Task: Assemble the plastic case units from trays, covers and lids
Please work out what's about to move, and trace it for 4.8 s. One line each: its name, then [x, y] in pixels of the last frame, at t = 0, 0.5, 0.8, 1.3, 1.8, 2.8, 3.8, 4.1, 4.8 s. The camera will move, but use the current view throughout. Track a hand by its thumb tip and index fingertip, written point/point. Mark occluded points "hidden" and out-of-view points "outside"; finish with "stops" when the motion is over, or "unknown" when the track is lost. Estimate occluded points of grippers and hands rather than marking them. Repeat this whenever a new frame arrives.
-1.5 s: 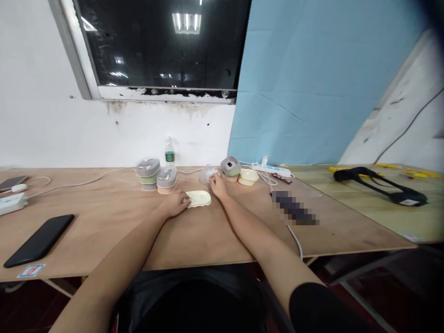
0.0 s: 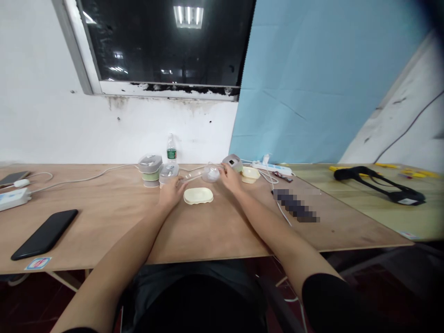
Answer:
cream plastic tray: [198, 195] [198, 195] [200, 195] [203, 197] [205, 203] [204, 208] hidden hidden hidden
clear plastic lid: [192, 176] [189, 182] [187, 184] [189, 180] [189, 179] [189, 185] [203, 194] stops
grey slotted cover: [232, 162] [231, 162] [232, 155] [213, 175] [204, 192] [204, 199] stops
left hand: [186, 183]/[183, 178] [186, 187]/[184, 182] [189, 192]/[185, 181] [196, 199]/[194, 185] [199, 208]/[196, 184] [184, 195]/[186, 190] [190, 190]/[192, 188] [192, 191]/[192, 189] [196, 196]/[194, 186]
right hand: [220, 169]/[221, 164] [232, 168]/[233, 168] [230, 169]/[235, 166] [227, 171]/[223, 177] [212, 186]/[213, 193] [211, 191]/[211, 194] [210, 192]/[219, 198] stops

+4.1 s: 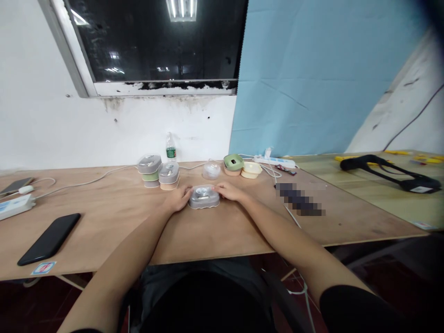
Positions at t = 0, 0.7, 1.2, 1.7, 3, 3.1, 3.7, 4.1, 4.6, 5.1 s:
clear plastic lid: [203, 192] [204, 192] [199, 185] [194, 182] [187, 178] stops
grey slotted cover: [204, 199] [205, 197] [200, 189] [195, 186] [187, 182] stops
cream plastic tray: [252, 167] [252, 167] [252, 167] [252, 167] [256, 153] [249, 152] [206, 192] [207, 195] [206, 206] [206, 206]
green slotted cover: [233, 162] [233, 162] [233, 162] [233, 162] [233, 162] [233, 162] [233, 162] [229, 168] [219, 165] [204, 189]
left hand: [192, 190]/[193, 188] [196, 195]/[194, 184] [193, 191]/[192, 184] [192, 192]/[191, 182] [195, 199]/[195, 192] [195, 198]/[196, 189] [196, 194]/[196, 186] [198, 199]/[194, 202] [194, 189]/[192, 179] [193, 187]/[191, 176]
right hand: [211, 188]/[219, 195] [212, 187]/[219, 194] [213, 189]/[224, 191] [214, 191]/[223, 193] [253, 165]/[260, 166] [250, 164]/[256, 165] [211, 187]/[220, 193] [227, 179]/[229, 177] [221, 181]/[227, 175] [213, 179]/[216, 186]

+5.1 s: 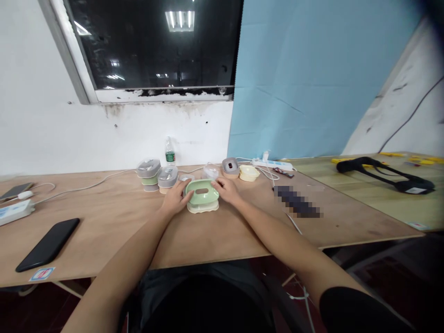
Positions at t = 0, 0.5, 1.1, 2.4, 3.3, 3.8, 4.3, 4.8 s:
green slotted cover: [202, 193] [201, 204] [203, 205] [201, 204] stops
clear plastic lid: [210, 172] [210, 172] [211, 173] [202, 183] [202, 199] stops
left hand: [192, 191]/[190, 180] [189, 198]/[187, 202] [191, 198]/[189, 203] [186, 184]/[189, 188] [193, 193]/[193, 194] [195, 199]/[192, 190] [197, 203]/[191, 189] [198, 210]/[194, 190]
right hand: [212, 183]/[214, 189] [209, 195]/[204, 192] [214, 183]/[212, 178] [214, 181]/[214, 188] [212, 198]/[218, 202] [211, 192]/[218, 197] [212, 189]/[217, 196] [210, 192]/[217, 196]

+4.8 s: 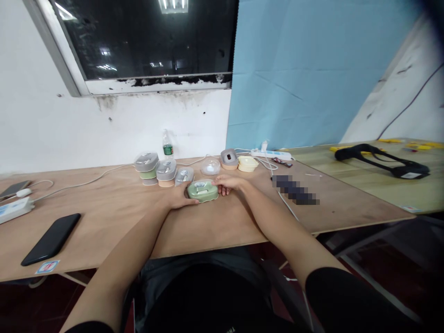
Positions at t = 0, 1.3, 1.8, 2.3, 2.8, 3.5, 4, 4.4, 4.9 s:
green slotted cover: [203, 192] [190, 175] [185, 171] stops
clear plastic lid: [202, 187] [189, 170] [185, 167] stops
cream plastic tray: [248, 163] [248, 163] [245, 161] [245, 162] [234, 172] [203, 197] [205, 189] [208, 204] [201, 204]
left hand: [197, 201]/[193, 182] [187, 184]/[181, 168] [186, 181]/[180, 168] [189, 183]/[186, 169] [191, 184]/[189, 173] [202, 204]/[199, 192] [200, 191]/[199, 186] [202, 195]/[200, 195] [194, 195]/[197, 193]
right hand: [209, 184]/[216, 187] [208, 181]/[217, 186] [248, 163]/[250, 162] [247, 169]/[249, 165] unknown

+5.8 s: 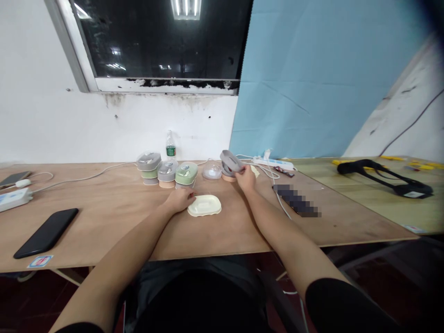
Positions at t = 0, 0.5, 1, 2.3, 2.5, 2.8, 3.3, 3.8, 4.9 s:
grey slotted cover: [232, 162] [205, 175] [202, 188] [204, 202] [204, 200] [205, 200] [202, 197] stops
clear plastic lid: [212, 170] [212, 170] [212, 170] [212, 170] [212, 170] [212, 171] [207, 174] [202, 178] [202, 192]
left hand: [195, 198]/[197, 197] [192, 185]/[184, 167] [189, 180]/[186, 194] [196, 199]/[184, 206] [194, 194]/[186, 203] [193, 194]/[187, 202] [189, 186]/[185, 190] [190, 184]/[184, 171] [192, 187]/[187, 192]
right hand: [235, 171]/[240, 168] [212, 174]/[216, 185] [212, 186]/[220, 194] [213, 199]/[221, 199] [213, 185]/[219, 188] [217, 183]/[216, 175] unknown

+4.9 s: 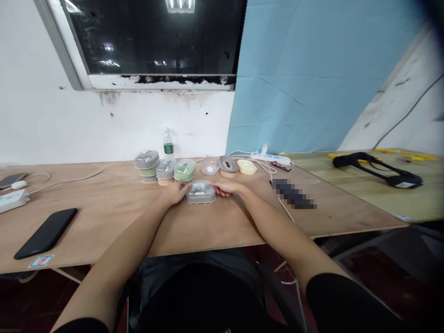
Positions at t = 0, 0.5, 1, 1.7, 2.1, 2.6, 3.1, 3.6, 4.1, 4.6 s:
grey slotted cover: [201, 193] [204, 194] [206, 193] [168, 159] [163, 163] stops
clear plastic lid: [201, 189] [203, 190] [207, 189] [169, 154] [163, 159] stops
cream plastic tray: [246, 166] [246, 166] [246, 166] [246, 166] [246, 166] [247, 164] [246, 164] [247, 167] [235, 153] [210, 197]
left hand: [191, 184]/[186, 189] [195, 187]/[189, 188] [200, 208]/[198, 181] [175, 173]/[157, 156] [172, 170]/[149, 158] [165, 167]/[146, 158] [181, 175]/[176, 165] [197, 190]/[196, 190] [196, 189]/[196, 182] [196, 190]/[193, 192]
right hand: [208, 182]/[218, 192] [209, 181]/[220, 190] [214, 176]/[222, 186] [219, 172]/[219, 179] [221, 170]/[221, 175] [241, 165]/[242, 165] [243, 169]/[244, 165] [242, 173]/[241, 168] [241, 160]/[241, 159] [216, 187]/[214, 187]

